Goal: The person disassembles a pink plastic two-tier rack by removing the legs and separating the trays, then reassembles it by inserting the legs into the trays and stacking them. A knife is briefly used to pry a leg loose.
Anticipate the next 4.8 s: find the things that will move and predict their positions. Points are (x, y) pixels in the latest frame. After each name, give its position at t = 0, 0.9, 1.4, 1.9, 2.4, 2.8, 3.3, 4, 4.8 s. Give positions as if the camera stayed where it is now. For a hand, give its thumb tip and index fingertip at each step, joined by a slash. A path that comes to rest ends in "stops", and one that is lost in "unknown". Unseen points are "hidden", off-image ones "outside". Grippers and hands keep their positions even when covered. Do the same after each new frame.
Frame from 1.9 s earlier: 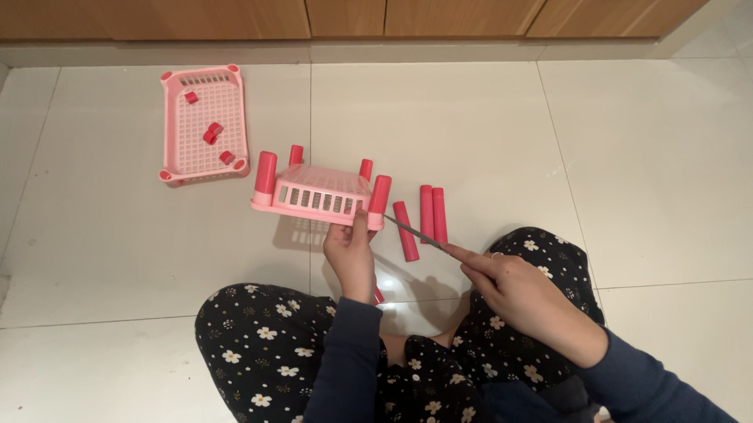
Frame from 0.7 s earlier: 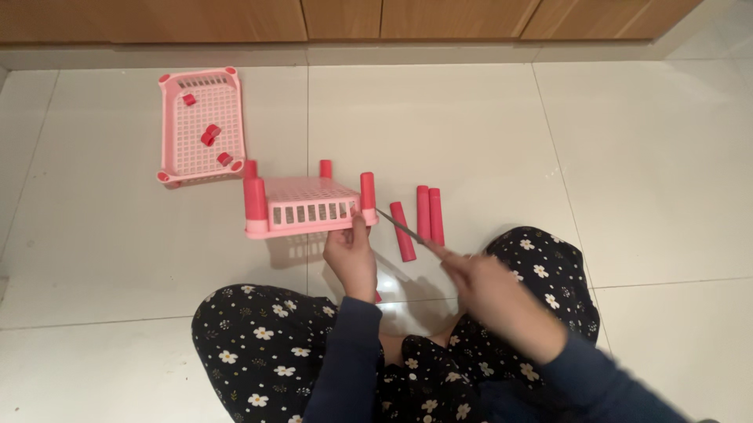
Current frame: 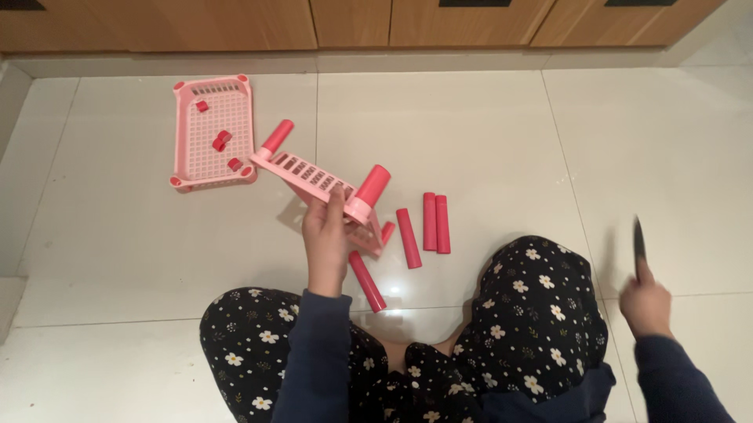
pink tray with short red legs: (324, 194) (379, 184) (378, 182) (410, 178) (351, 116) (351, 165) (346, 162) stops
pink lattice tray: (214, 132) (214, 132) (214, 132) (214, 132) (214, 132) (214, 132) (214, 132) (205, 118) (252, 183)
dark kitchen knife: (641, 261) (650, 314) stops
long red plastic tube: (408, 239) (408, 239) (408, 239) (408, 239) (408, 239) (408, 239) (408, 239) (413, 149) (340, 182)
long red plastic tube: (442, 224) (442, 224) (442, 224) (442, 224) (442, 224) (442, 224) (442, 224) (440, 150) (291, 128)
long red plastic tube: (367, 281) (367, 281) (367, 281) (367, 281) (367, 281) (367, 281) (367, 281) (367, 281) (329, 221)
long red plastic tube: (429, 221) (429, 221) (429, 221) (429, 221) (429, 221) (429, 221) (429, 221) (429, 221) (414, 136)
left hand: (334, 189)/(346, 189) (366, 198)/(373, 198) (371, 171)/(340, 197) (394, 150)/(369, 181) (374, 180)/(356, 184) (356, 224)/(347, 222) (309, 189)/(291, 170) (267, 192)/(246, 165) (357, 260)/(360, 257)
right hand: (632, 271)/(641, 253) (357, 262)/(365, 254) (315, 231)/(330, 239) (346, 215)/(362, 222) (440, 231)/(444, 230) (447, 256)/(456, 247) (405, 269)/(434, 229) (445, 181)/(461, 166) (403, 161)/(418, 143)

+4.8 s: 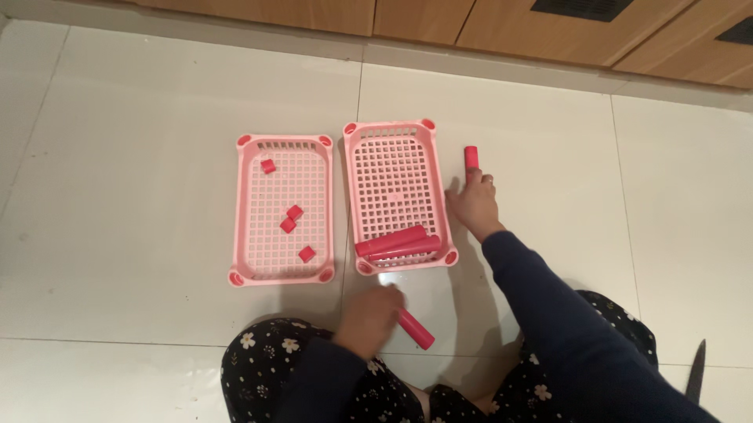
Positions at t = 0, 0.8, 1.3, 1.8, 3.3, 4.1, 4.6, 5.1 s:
pink tray with short red legs: (397, 196) (397, 196) (397, 196) (397, 196) (497, 221) (501, 218) (491, 216) (482, 213)
pink lattice tray: (284, 209) (284, 209) (284, 209) (284, 212) (389, 211) (401, 214) (353, 201) (351, 204)
long red plastic tube: (406, 249) (406, 249) (406, 249) (406, 249) (488, 278) (505, 272) (505, 272) (481, 270)
long red plastic tube: (391, 241) (391, 241) (391, 241) (391, 241) (511, 257) (491, 250) stops
long red plastic tube: (409, 322) (413, 225) (397, 207) (374, 215) (487, 237) (478, 235) stops
long red plastic tube: (472, 166) (470, 166) (393, 187) (388, 187) (483, 220) stops
left hand: (396, 313)/(399, 310) (400, 241)/(406, 211) (415, 267)/(397, 232) (280, 252)/(231, 235) (352, 259)/(335, 225) (423, 313)/(429, 268) (370, 298)/(364, 254) (439, 303)/(425, 261)
right hand: (453, 191)/(472, 173) (480, 195)/(485, 179) (435, 211)/(434, 186) (379, 215)/(380, 183) (458, 304)/(469, 246) (455, 334)/(470, 286) (451, 330)/(462, 281) (492, 274)/(489, 263)

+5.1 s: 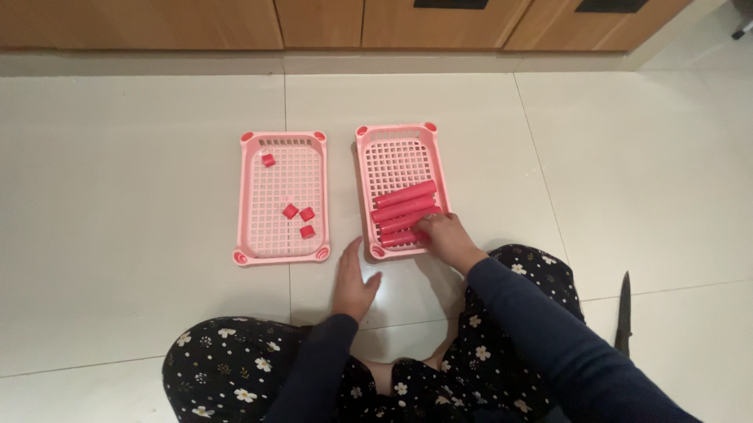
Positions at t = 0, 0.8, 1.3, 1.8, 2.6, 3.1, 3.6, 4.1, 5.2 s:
pink tray with short red legs: (404, 190) (407, 192) (406, 191) (404, 190) (404, 193) (401, 201) (408, 201) (406, 197) (368, 230)
long red plastic tube: (406, 237) (382, 248) (360, 253) (351, 250) (326, 216) (300, 182) stops
long red plastic tube: (407, 221) (407, 221) (407, 221) (407, 221) (400, 227) (428, 265) (417, 269) (406, 265) (283, 266)
long red plastic tube: (404, 208) (404, 208) (404, 208) (404, 208) (404, 208) (404, 208) (404, 208) (404, 208) (335, 226)
left hand: (377, 276)/(358, 239) (391, 264)/(370, 232) (393, 263)/(371, 232) (389, 263)/(369, 231) (367, 214)/(376, 218) (334, 225)/(319, 222) (405, 266)/(406, 265) (404, 265)/(404, 265) (301, 253)/(297, 249)
right hand: (421, 242)/(417, 233) (409, 255)/(403, 246) (396, 252)/(400, 255) (376, 257)/(388, 252) (414, 237)/(414, 219) (444, 270)/(435, 262) (432, 269)/(425, 267) (423, 268)/(429, 268) (352, 253)/(357, 228)

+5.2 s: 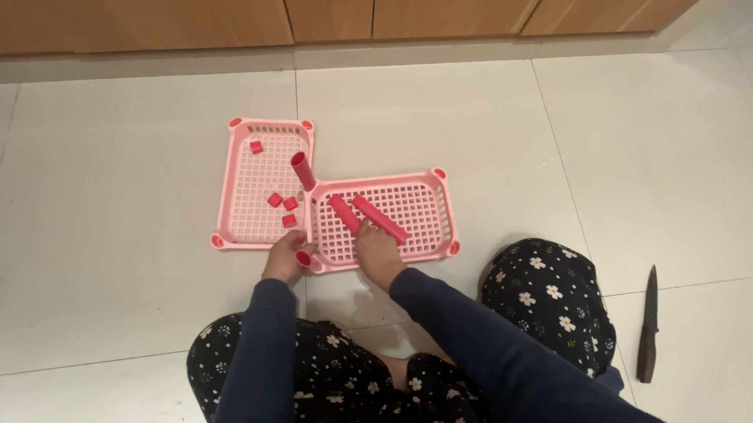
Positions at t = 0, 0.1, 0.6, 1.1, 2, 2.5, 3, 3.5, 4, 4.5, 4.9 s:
pink tray with short red legs: (380, 221) (374, 222) (365, 223) (367, 218) (372, 210) (366, 223) (355, 212) (350, 218) (352, 212) (351, 214) (381, 212)
long red plastic tube: (347, 217) (343, 216) (440, 251) (448, 262) (429, 263) (500, 210) stops
long red plastic tube: (380, 219) (380, 219) (380, 219) (380, 219) (380, 219) (370, 232) (418, 232) (423, 264) (418, 252) (419, 252) (462, 216)
left hand: (314, 245)/(309, 241) (303, 239)/(298, 239) (393, 268)/(397, 267) (412, 258)/(419, 264) (418, 252)/(424, 256) (397, 280)/(398, 284) (334, 259)/(331, 273) (356, 235)/(358, 253) (353, 233)/(354, 257) (353, 235)/(357, 257) (292, 241)/(292, 236)
right hand: (364, 244)/(369, 219) (355, 244)/(362, 221) (447, 256)/(442, 245) (455, 266)/(449, 254) (437, 264)/(448, 260) (403, 237)/(414, 219) (437, 242)/(416, 211) (435, 265)/(426, 255) (420, 258)/(433, 245) (422, 253)/(433, 245) (462, 220)/(465, 212)

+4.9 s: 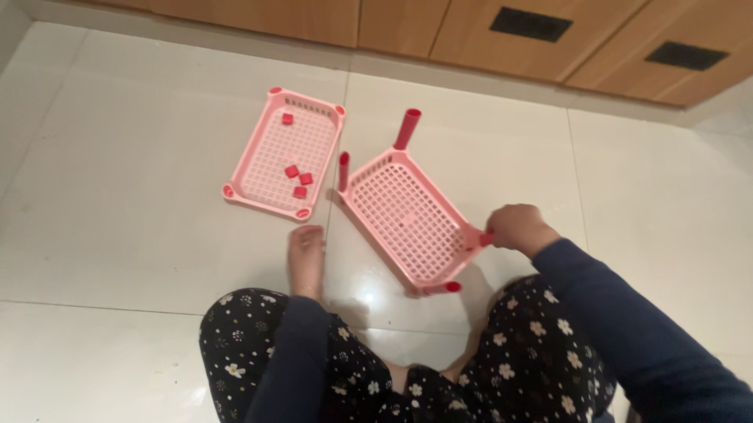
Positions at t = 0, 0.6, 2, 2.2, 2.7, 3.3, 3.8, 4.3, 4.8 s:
pink tray with short red legs: (408, 220) (420, 192) stops
pink lattice tray: (286, 154) (282, 156) (291, 202) (291, 202) (298, 209) (304, 213) (302, 203) (306, 190) (305, 182)
long red plastic tube: (487, 239) (535, 169) stops
small red cap: (300, 193) (300, 193) (256, 220) (217, 210) (101, 166) (114, 177) (105, 132) stops
small red cap: (306, 179) (306, 179) (306, 179) (306, 179) (306, 179) (306, 179) (306, 179) (278, 215) (228, 219)
left hand: (320, 230)/(320, 226) (280, 207)/(273, 212) (286, 236)/(274, 220) (264, 224)/(247, 216) (207, 220)/(206, 216) (225, 215)/(228, 218) (217, 221)/(224, 218) (258, 236)/(261, 238) (271, 234)/(268, 231)
right hand: (487, 242)/(491, 235) (446, 279)/(453, 235) (291, 222)/(288, 221) (267, 226)/(266, 222) (203, 207)/(198, 196) (264, 210)/(258, 203) (298, 230)/(295, 216) (288, 225)/(289, 213) (260, 241)/(260, 224)

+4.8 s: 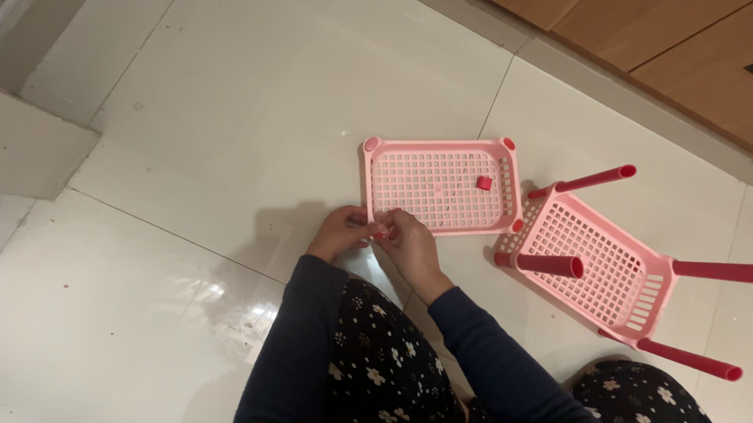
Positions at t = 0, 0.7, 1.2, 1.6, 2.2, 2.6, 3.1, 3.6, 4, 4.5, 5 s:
pink lattice tray: (441, 188) (438, 186) (406, 181) (406, 181) (377, 178) (391, 173) (398, 172) (397, 171) (388, 203) stops
small red cap: (484, 182) (484, 182) (484, 182) (484, 182) (484, 182) (484, 182) (484, 182) (484, 182) (484, 182) (495, 234) (505, 284)
small red cap: (381, 233) (376, 230) (370, 199) stops
small red cap: (380, 234) (380, 234) (359, 207) (449, 196) (471, 232) (470, 235) (469, 240) (458, 243) (412, 295) stops
left hand: (379, 226)/(372, 217) (374, 226)/(370, 216) (316, 207)/(306, 194) (401, 223)/(414, 222) (411, 224)/(422, 224) (419, 222)/(430, 227) (422, 223)/(434, 228) (421, 223)/(426, 235) (399, 234)/(398, 225) (392, 223)/(398, 215) (449, 237)/(452, 242)
right hand: (376, 239)/(381, 221) (377, 244)/(379, 232) (352, 217)/(349, 211) (452, 192)/(449, 184) (473, 243)/(463, 232) (468, 245)/(459, 236) (462, 245)/(460, 230) (457, 240)/(458, 228) (424, 293)/(428, 287) (413, 245)/(413, 237) (487, 277)/(488, 264)

